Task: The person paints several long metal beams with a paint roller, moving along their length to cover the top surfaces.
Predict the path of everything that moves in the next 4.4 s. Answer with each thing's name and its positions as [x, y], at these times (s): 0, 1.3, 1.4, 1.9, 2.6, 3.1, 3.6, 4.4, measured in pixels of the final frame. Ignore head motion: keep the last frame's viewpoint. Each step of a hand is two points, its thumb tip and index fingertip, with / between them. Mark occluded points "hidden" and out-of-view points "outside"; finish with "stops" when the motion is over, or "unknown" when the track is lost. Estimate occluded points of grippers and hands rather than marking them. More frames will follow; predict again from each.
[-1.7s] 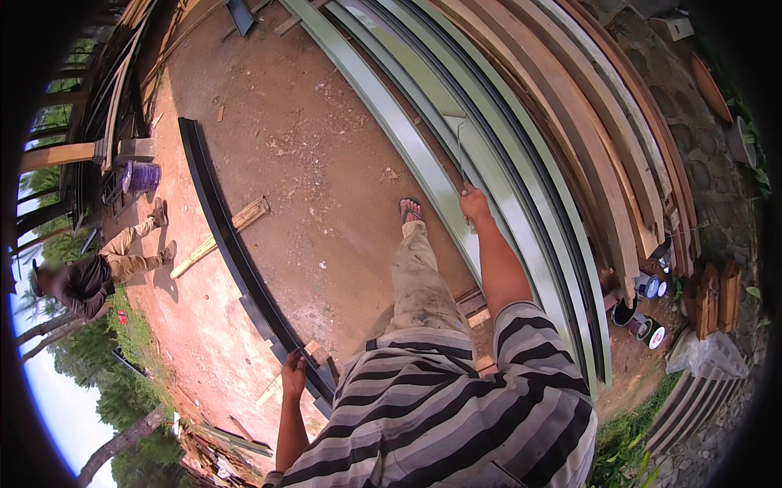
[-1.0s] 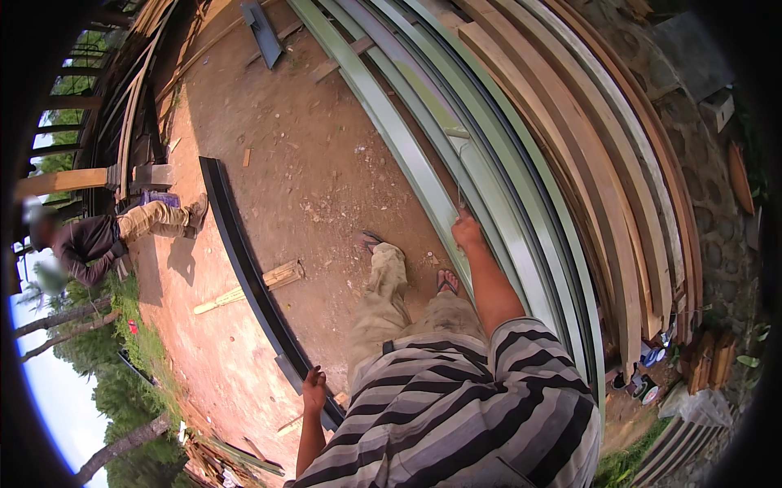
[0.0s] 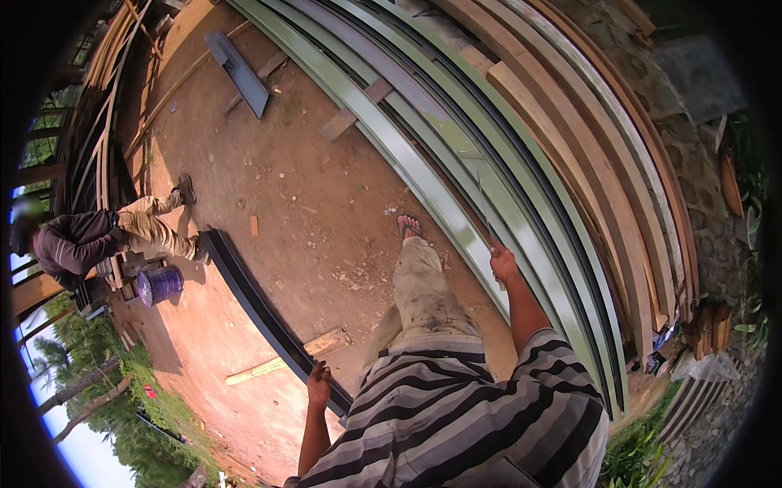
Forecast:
long-handled paint roller: [481, 205] [414, 112] [430, 126] [404, 105] [362, 66] [337, 39] [352, 53] [329, 38]
left hand: [326, 369]/[324, 363] [238, 231]/[241, 229] [231, 220]/[235, 219] [240, 197]/[242, 193] [174, 160]/[178, 159] [228, 109]/[230, 109] [274, 111]/[272, 105] [266, 93]/[268, 92]
right hand: [492, 248]/[491, 238] [423, 158]/[426, 150] [435, 171]/[438, 160] [413, 146]/[414, 137] [364, 97]/[369, 89] [338, 66]/[343, 61] [345, 79]/[350, 72] [320, 59]/[326, 52]

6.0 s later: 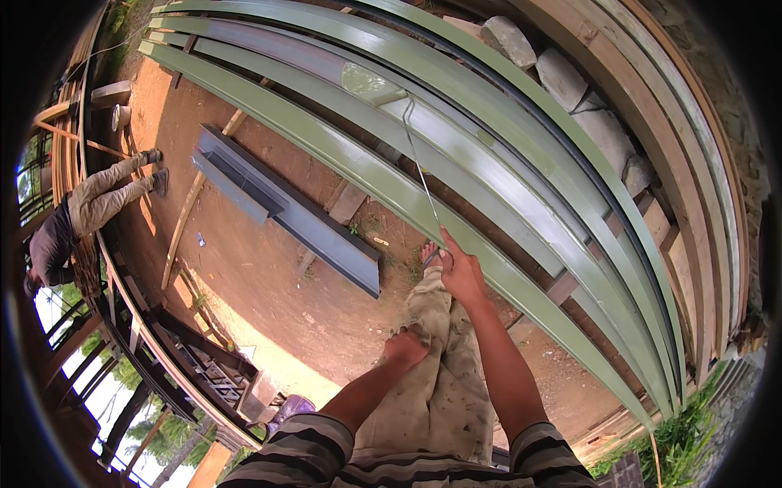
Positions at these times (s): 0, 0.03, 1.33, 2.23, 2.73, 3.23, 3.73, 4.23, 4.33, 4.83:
long-handled paint roller: [423, 177] [420, 176] [335, 128] [447, 193] [508, 243] [566, 290] [595, 333] [614, 359] stops
left hand: [429, 346]/[414, 329] [429, 347]/[414, 329] [432, 345]/[415, 328] [432, 351]/[420, 333] [439, 359]/[428, 341] [442, 362]/[432, 343] [464, 383]/[456, 368] [492, 402]/[486, 387] [493, 406]/[487, 391] [509, 430]/[504, 420]
right hand: [445, 254]/[445, 227] [442, 251]/[441, 224] [355, 181]/[356, 160] [473, 272]/[472, 248] [523, 314]/[524, 294] [567, 346]/[569, 330] [588, 375]/[592, 362] [611, 400]/[615, 391] [613, 404]/[617, 395] [616, 390]/[618, 380]

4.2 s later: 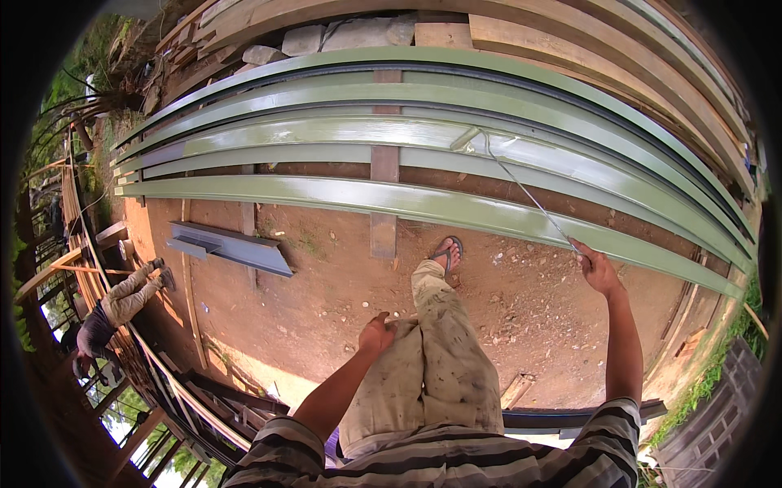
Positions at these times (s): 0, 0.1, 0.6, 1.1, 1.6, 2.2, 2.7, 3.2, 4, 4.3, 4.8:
long-handled paint roller: [524, 192] [541, 195] [531, 186] [593, 200] [562, 198] [517, 184] [582, 199] [637, 226] [686, 248] stops
left hand: [395, 326]/[385, 312] [405, 332]/[395, 319] [470, 366]/[461, 355] [514, 373]/[502, 363] [573, 352]/[561, 339] [571, 346]/[560, 333] [583, 341]/[572, 331] [591, 343]/[580, 332] stops
right hand: [581, 254]/[572, 235] [593, 257]/[585, 239] [583, 236]/[575, 221] [628, 244]/[620, 229] [591, 257]/[583, 237] [563, 238]/[554, 218] [625, 257]/[619, 237] [664, 284]/[660, 268] [708, 298]/[704, 288] [711, 302]/[707, 293] [706, 297]/[703, 286]

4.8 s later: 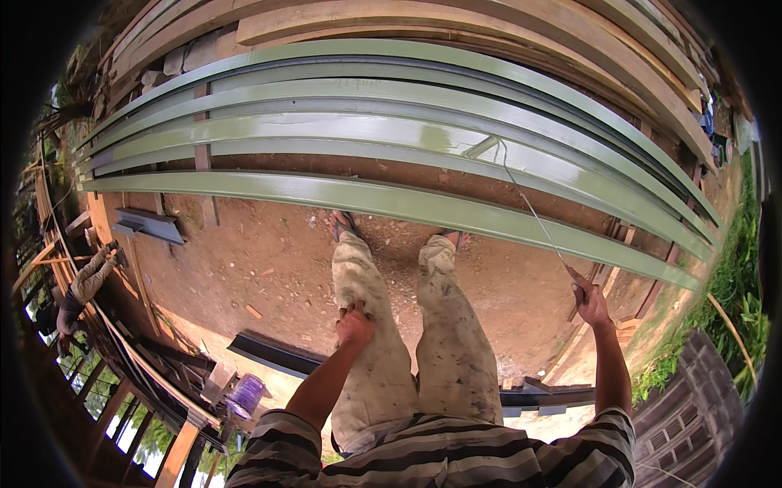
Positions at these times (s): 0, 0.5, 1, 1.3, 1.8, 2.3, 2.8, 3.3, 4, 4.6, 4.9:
long-handled paint roller: [533, 211] [394, 185] [282, 171] [240, 174] [205, 167] [250, 162] [359, 171] [521, 200] [587, 236] [594, 243] [613, 247]
left hand: [370, 316]/[362, 302] [370, 315]/[363, 301] [359, 314]/[353, 301] [344, 313]/[339, 301] [337, 314]/[334, 302] [337, 312]/[335, 298] [354, 311]/[347, 297] [398, 367]/[396, 361] [439, 376]/[445, 373] [427, 417]/[425, 408] [446, 429]/[441, 423]
right hand: [576, 285]/[572, 269] [441, 259]/[436, 238] [325, 222]/[318, 203] [272, 208]/[270, 193] [229, 191]/[228, 179] [290, 197]/[285, 182] [417, 238]/[409, 215] [570, 275]/[566, 260] [610, 296]/[608, 289] [603, 287]/[609, 258] [623, 290]/[622, 265]

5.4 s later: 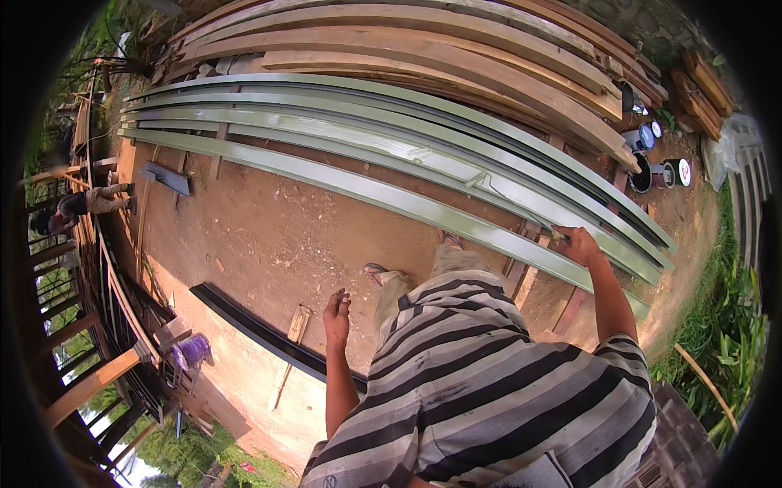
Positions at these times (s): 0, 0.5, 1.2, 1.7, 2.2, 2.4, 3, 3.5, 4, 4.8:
long-handled paint roller: [518, 207] [476, 175] [527, 197] [588, 228] [548, 208] [493, 185] [325, 142] [273, 133] [237, 122] [196, 118]
left hand: [346, 300]/[345, 291] [370, 362]/[371, 358] [357, 329]/[354, 321] [365, 338]/[365, 332] [356, 326]/[355, 319] [357, 333]/[354, 326] [338, 369]/[340, 365] [307, 364]/[309, 361] [247, 309]/[252, 307] [210, 271]/[216, 271]
right hand: [561, 243]/[554, 228] [530, 200]/[521, 188] [580, 220]/[570, 208] [627, 247]/[618, 236] [598, 229]/[587, 217] [544, 204]/[533, 191] [361, 138]/[355, 131] [293, 123]/[293, 122] [250, 114]/[253, 115] [206, 113]/[209, 111]

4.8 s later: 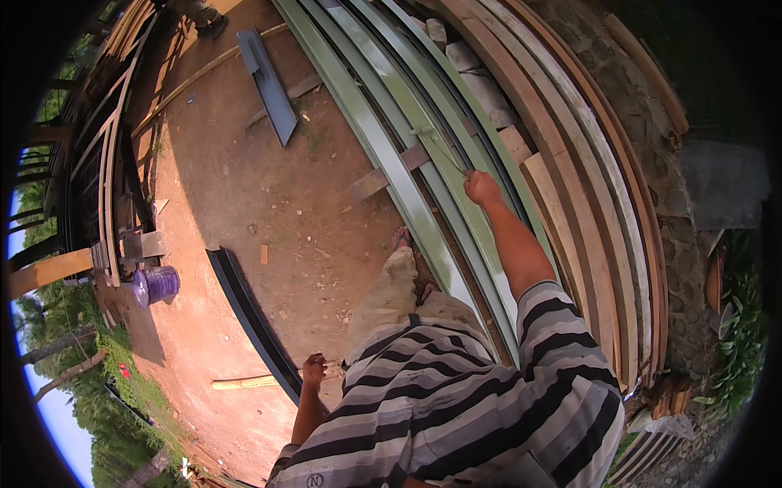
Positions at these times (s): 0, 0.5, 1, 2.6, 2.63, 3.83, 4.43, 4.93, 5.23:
long-handled paint roller: [445, 152] [472, 165] [517, 244] [553, 406] [552, 408] [537, 432] [537, 406] [536, 400] [526, 377]
left hand: [322, 355]/[324, 353] [314, 289]/[315, 281] [326, 326]/[328, 322] [366, 435]/[366, 431] [366, 437]/[366, 432] [421, 453]/[418, 444] [421, 458]/[417, 449] [410, 459]/[407, 452] [394, 447]/[392, 440]
right hand: [471, 183]/[468, 174] [500, 192]/[499, 181] [546, 273]/[541, 261] [565, 427]/[564, 417] [565, 429]/[563, 419] [526, 455]/[531, 446] [530, 430]/[532, 421] [529, 433]/[533, 423] [523, 410]/[527, 397]

